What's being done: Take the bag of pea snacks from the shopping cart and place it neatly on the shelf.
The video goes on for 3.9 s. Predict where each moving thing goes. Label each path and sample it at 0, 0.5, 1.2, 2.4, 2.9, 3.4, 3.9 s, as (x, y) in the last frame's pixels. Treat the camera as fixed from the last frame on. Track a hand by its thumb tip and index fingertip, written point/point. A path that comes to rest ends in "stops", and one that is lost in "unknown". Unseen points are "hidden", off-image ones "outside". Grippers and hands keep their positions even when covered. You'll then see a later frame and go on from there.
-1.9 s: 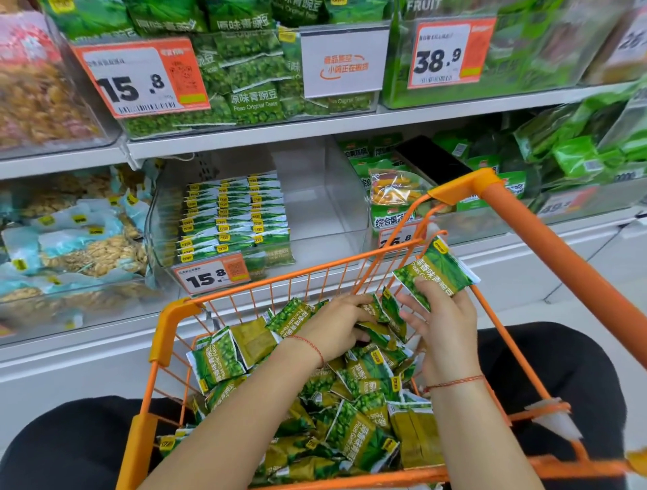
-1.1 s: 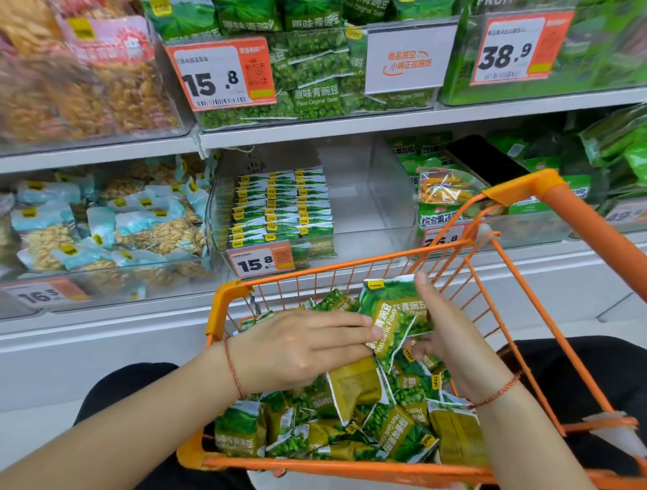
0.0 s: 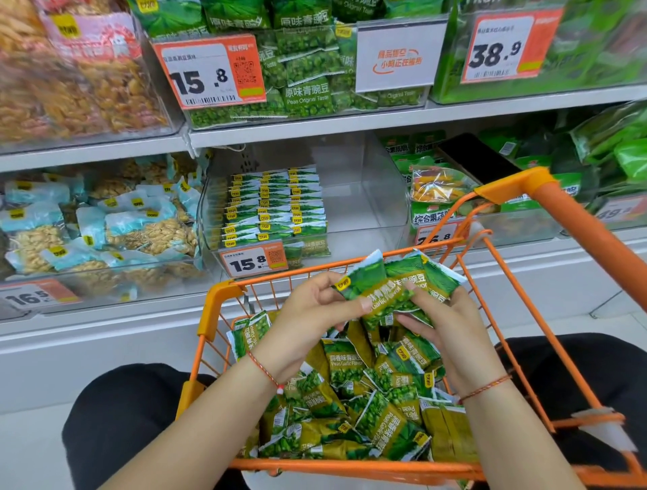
green pea snack packets: (417, 284) (407, 282) (401, 282) (323, 219) (315, 235) stops
green pea snack packet: (372, 288) (379, 284) (391, 283) hidden hidden hidden hidden
left hand: (371, 304)/(361, 282) (378, 288)/(361, 249) (380, 280)/(390, 266) (214, 208)/(226, 199) (216, 210)/(228, 200) (231, 210)/(242, 200) (227, 215)/(238, 205)
right hand: (407, 281)/(418, 279) (392, 289)/(405, 269) (391, 287)/(395, 270) (307, 225)/(326, 210) (318, 239)/(311, 228) (315, 243)/(313, 231) (319, 235)/(316, 230)

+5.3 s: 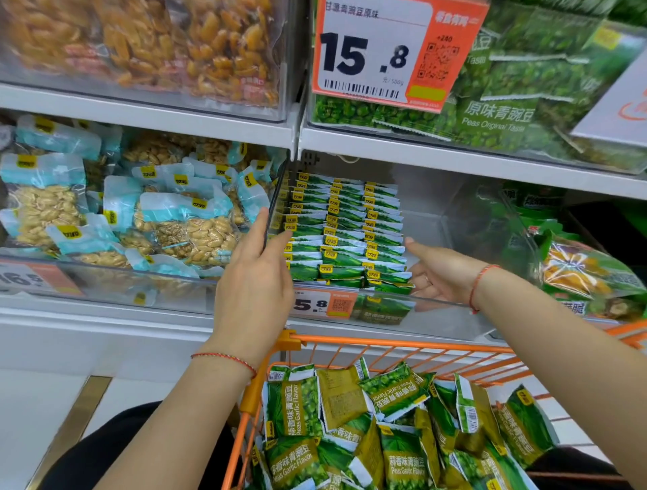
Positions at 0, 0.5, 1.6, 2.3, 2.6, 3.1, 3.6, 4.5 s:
green pea snack packets: (395, 391) (395, 391) (395, 391) (395, 391) (395, 391) (395, 391) (395, 391) (501, 359)
left hand: (279, 261)/(285, 231) (325, 302)/(313, 291) (334, 297)/(320, 291) (331, 301)/(320, 291) (333, 302)/(320, 291) (353, 313)/(352, 312) (417, 384)/(394, 357) (409, 437)/(444, 424)
right hand: (401, 238)/(400, 278) (403, 240)/(398, 272) (408, 213)/(403, 238) (425, 170)/(388, 194) (419, 176)/(395, 203) (461, 259)/(448, 268) (480, 379)/(476, 394) (550, 363)/(536, 353)

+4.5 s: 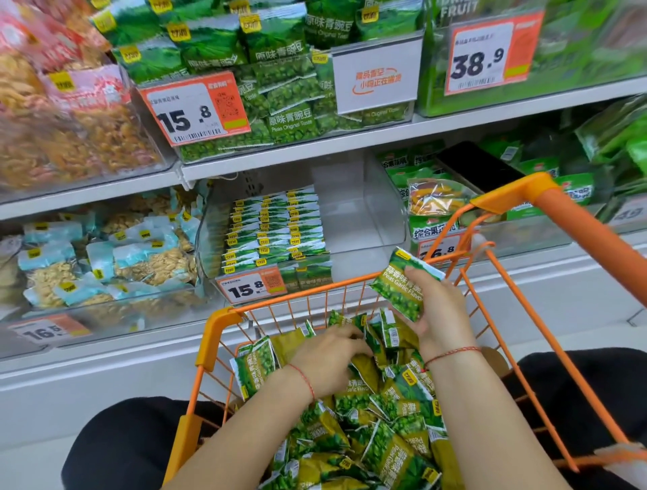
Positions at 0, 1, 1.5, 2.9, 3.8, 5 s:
green pea snack packets: (406, 283) (396, 278) (413, 277) (346, 215) (342, 207) (339, 199)
left hand: (345, 361)/(374, 345) (346, 302)/(346, 309) (408, 390)/(398, 375) (259, 240)/(262, 239) (259, 243)/(264, 247) (264, 243)/(267, 249)
right hand: (401, 265)/(406, 264) (384, 271)/(389, 265) (405, 269)/(408, 263) (324, 210)/(340, 210) (326, 217)/(333, 205) (334, 215)/(334, 211)

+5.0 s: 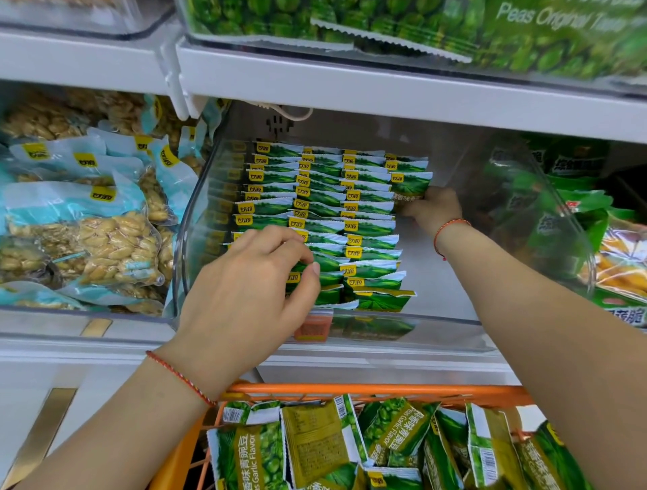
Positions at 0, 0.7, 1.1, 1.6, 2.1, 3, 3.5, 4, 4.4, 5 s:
green pea snack packets: hidden hidden hidden hidden outside (314, 462) outside (466, 467) outside (470, 470)
green pea snack packet: (249, 453) (249, 453) (249, 453) (249, 453) (249, 453) (278, 462) (277, 414) (389, 452) (417, 428) hidden
green pea snack packet: hidden hidden hidden hidden hidden hidden (289, 474) (289, 474) (289, 474) outside
left hand: (315, 261)/(309, 263) (315, 260)/(310, 265) (315, 260)/(310, 266) (315, 263)/(310, 270) (353, 391)/(359, 376) outside/(269, 462) outside/(254, 412) outside/(407, 477) (419, 470)/(424, 411) outside
right hand: (398, 207)/(401, 201) (403, 205)/(409, 193) (401, 206)/(402, 186) (407, 209)/(405, 188) (459, 180)/(455, 181) outside/(312, 399) outside/(410, 474) (462, 451)/(436, 400) outside/(424, 417) (467, 446)/(457, 434)

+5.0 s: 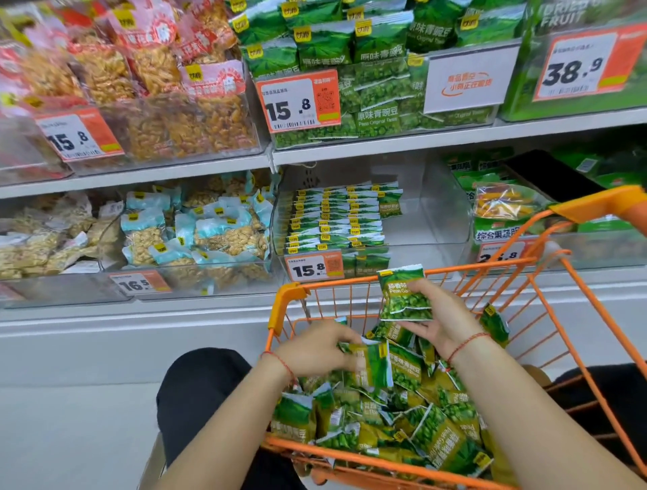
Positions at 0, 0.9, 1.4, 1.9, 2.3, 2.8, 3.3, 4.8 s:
green pea snack packets: (404, 294) (385, 276) (380, 278) (381, 255) (398, 203) (402, 209) (401, 217) (393, 210)
green pea snack packet: (368, 364) (371, 278) (378, 278) hidden hidden hidden hidden hidden
left hand: (368, 361)/(367, 351) (375, 270)/(359, 257) (380, 277)/(380, 263) (370, 259)/(358, 240) (355, 233)/(352, 218) (338, 251)/(339, 254) stops
right hand: (402, 285)/(401, 286) (397, 272)/(389, 265) (393, 282)/(394, 263) (372, 257)/(380, 245) (379, 194)/(417, 189) (391, 206)/(405, 212) (394, 219)/(411, 206) (399, 215)/(398, 213)

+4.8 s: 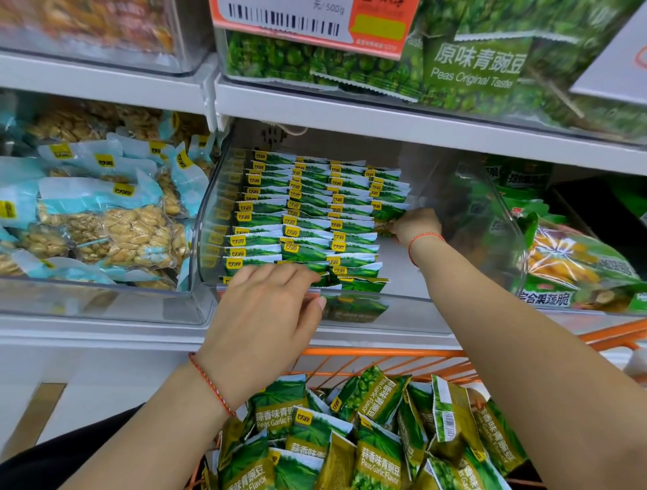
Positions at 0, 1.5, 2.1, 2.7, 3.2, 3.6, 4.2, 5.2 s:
green pea snack packets: (389, 211) (389, 212) (392, 224) stops
green pea snack packet: hidden hidden outside outside outside (489, 418) (501, 430) (477, 457)
green pea snack packet: hidden hidden hidden hidden hidden outside (392, 466) (474, 461)
left hand: (320, 298)/(313, 289) (320, 299)/(314, 292) (335, 342)/(337, 304) (350, 473)/(322, 482) outside (360, 439)/(359, 416) (383, 430)/(357, 432) (329, 455)/(324, 433)
right hand: (394, 220)/(395, 218) (394, 218)/(404, 191) (429, 219)/(426, 195) (460, 418)/(437, 400) (443, 455)/(407, 438) (478, 411)/(461, 372) (478, 408)/(480, 383) (457, 425)/(466, 420)

